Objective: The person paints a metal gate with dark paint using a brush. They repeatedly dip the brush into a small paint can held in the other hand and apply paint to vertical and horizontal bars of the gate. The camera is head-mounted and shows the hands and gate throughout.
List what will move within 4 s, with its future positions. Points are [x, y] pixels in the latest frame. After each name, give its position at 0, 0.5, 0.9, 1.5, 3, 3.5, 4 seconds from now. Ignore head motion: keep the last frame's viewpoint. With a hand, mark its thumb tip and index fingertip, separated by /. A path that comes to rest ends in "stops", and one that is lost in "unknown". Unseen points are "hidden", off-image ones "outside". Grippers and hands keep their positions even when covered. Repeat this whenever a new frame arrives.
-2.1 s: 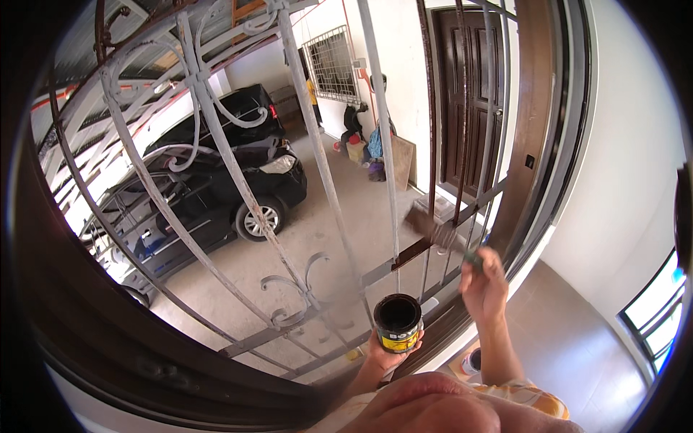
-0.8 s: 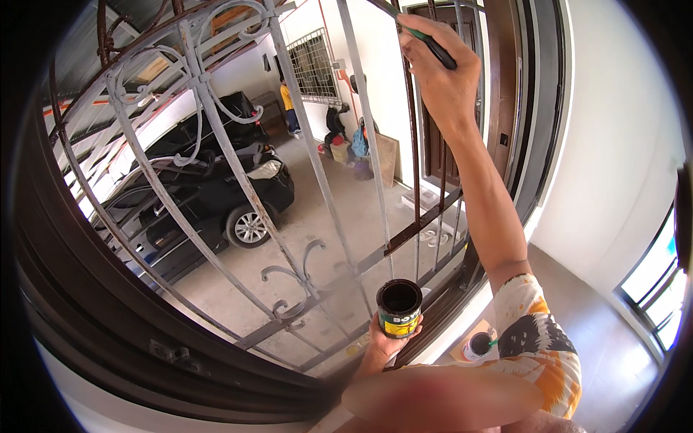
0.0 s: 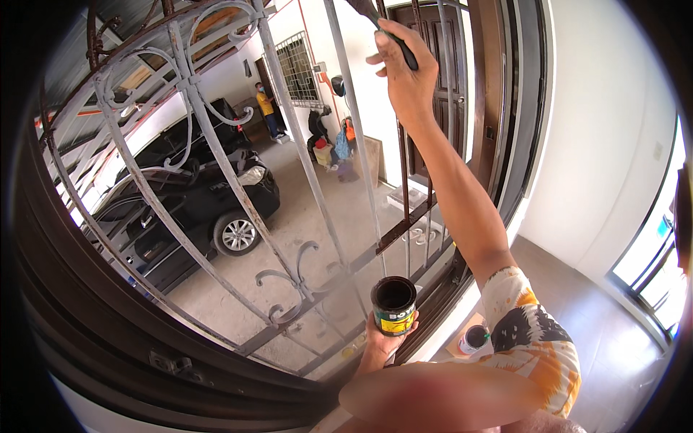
paintbrush with green and black handle: [377, 18] [397, 18] [360, 24] [327, 28] [381, 20] [410, 20] [427, 6]
right hand: [383, 39]/[384, 27] [404, 41]/[404, 24] [365, 48]/[348, 30] [333, 80]/[328, 69] [398, 41]/[402, 26] [416, 34]/[414, 21] [435, 18]/[433, 7]

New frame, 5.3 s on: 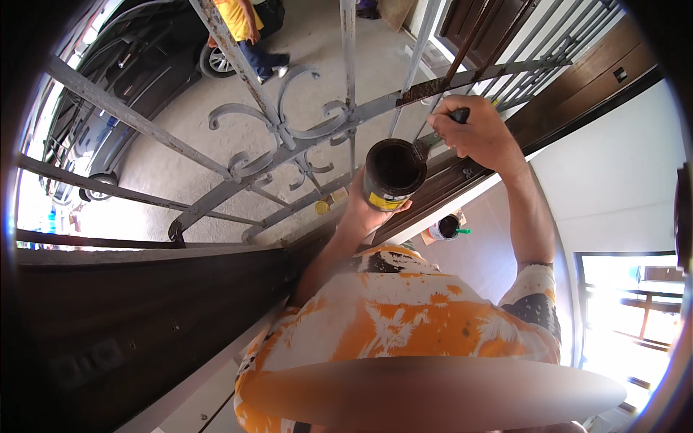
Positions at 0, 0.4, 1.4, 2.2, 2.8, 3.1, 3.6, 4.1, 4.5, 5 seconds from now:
paintbrush with green and black handle: [436, 136] [431, 145] [439, 174] [469, 133] hidden hidden hidden hidden hidden hidden
right hand: [431, 122]/[438, 130] [451, 145]/[447, 141] [481, 187]/[463, 188] [513, 154]/[502, 143] unknown

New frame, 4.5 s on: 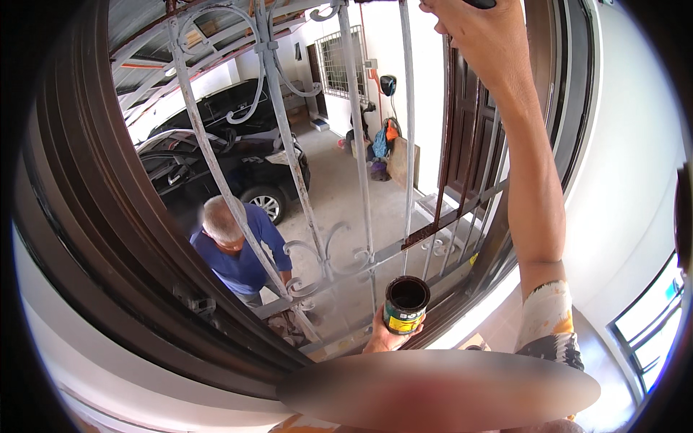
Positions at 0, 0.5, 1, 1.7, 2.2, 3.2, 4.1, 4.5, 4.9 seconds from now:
paintbrush with green and black handle: [466, 2] [424, 9] outside [395, 5] [422, 30] [427, 81] [504, 10] [433, 42] [439, 71]
right hand: outside [425, 11]/[420, 4] outside [399, 22]/[398, 6] [420, 40]/[420, 28] [432, 84]/[422, 72] outside/[471, 4] [438, 53]/[431, 32] [451, 54]/[446, 57]

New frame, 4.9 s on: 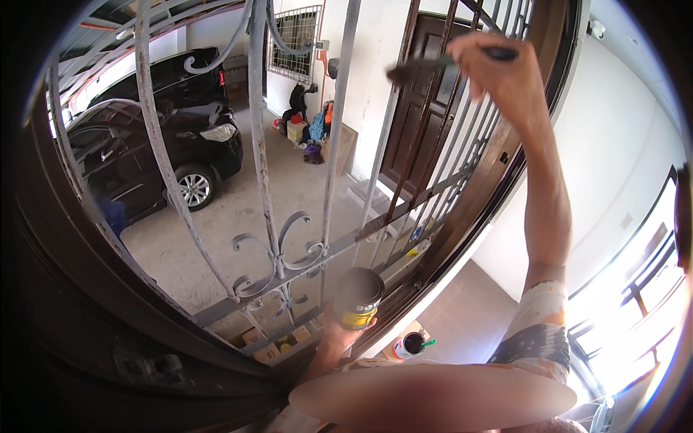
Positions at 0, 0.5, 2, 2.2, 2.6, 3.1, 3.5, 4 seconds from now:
paintbrush with green and black handle: [444, 62] [431, 121] [399, 272] [407, 266] [404, 268] [397, 273] [407, 269] [405, 250]
right hand: [465, 48]/[454, 50] [443, 141]/[440, 124] [416, 276]/[407, 271] [421, 269]/[413, 265] [424, 274]/[412, 270] [423, 277]/[412, 274] [423, 263]/[419, 261] [440, 250]/[428, 248]

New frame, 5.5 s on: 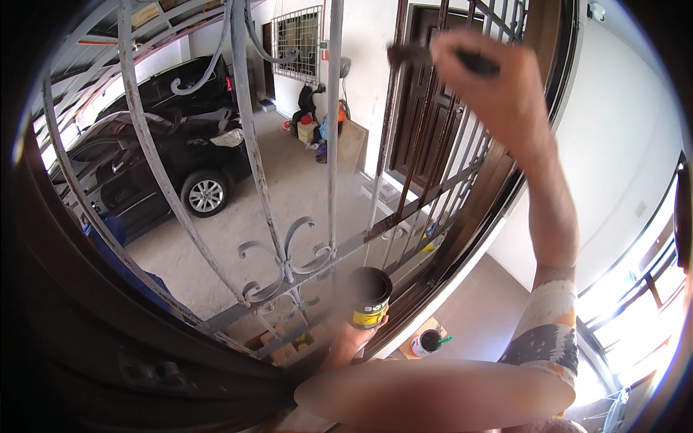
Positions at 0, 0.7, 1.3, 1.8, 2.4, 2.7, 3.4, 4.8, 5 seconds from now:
paintbrush with green and black handle: [435, 56] [424, 207] [440, 148] [424, 182] [420, 230] [418, 211] [379, 242] [396, 248] [389, 239]
small paint can with yellow and green label: [368, 298] [364, 299] [354, 299] [354, 299] [358, 300] [358, 300] [366, 300] [371, 298] [372, 298]
right hand: [443, 63]/[436, 51] [433, 219]/[432, 208] [452, 162]/[441, 154] [432, 201]/[428, 191] [426, 227]/[418, 223] [429, 233]/[422, 227] [381, 244]/[382, 239] [406, 266]/[397, 253] [412, 266]/[402, 259]

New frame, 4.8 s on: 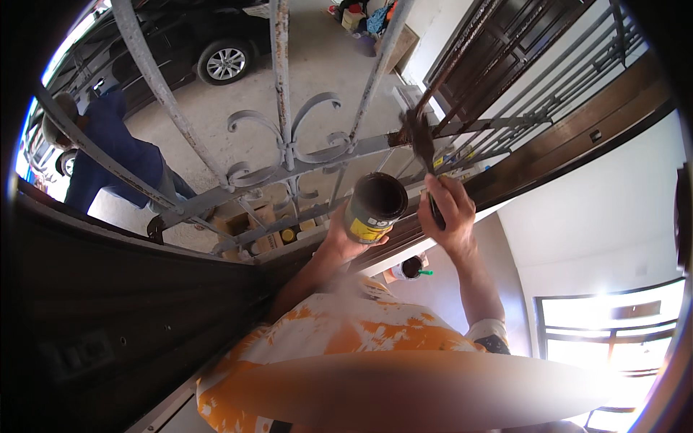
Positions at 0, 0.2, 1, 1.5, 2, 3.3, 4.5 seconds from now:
paintbrush with green and black handle: [428, 168] [423, 154] [423, 116] [392, 163] [459, 148] [532, 62] [579, 65]
small paint can with yellow and green label: [375, 208] [375, 208] [373, 208] [362, 216] [364, 206] [357, 203] [348, 213]
left hand: [351, 199]/[380, 203] [351, 200]/[379, 203] [350, 199]/[379, 203] [348, 193]/[375, 193] [352, 197]/[382, 207] [348, 196]/[378, 207] [335, 196]/[367, 202]
right hand: [430, 193]/[429, 175] [436, 195]/[431, 184] [413, 121]/[426, 111] [380, 187]/[384, 171] [457, 165]/[460, 146] [547, 81]/[533, 69] [589, 58]/[584, 45]

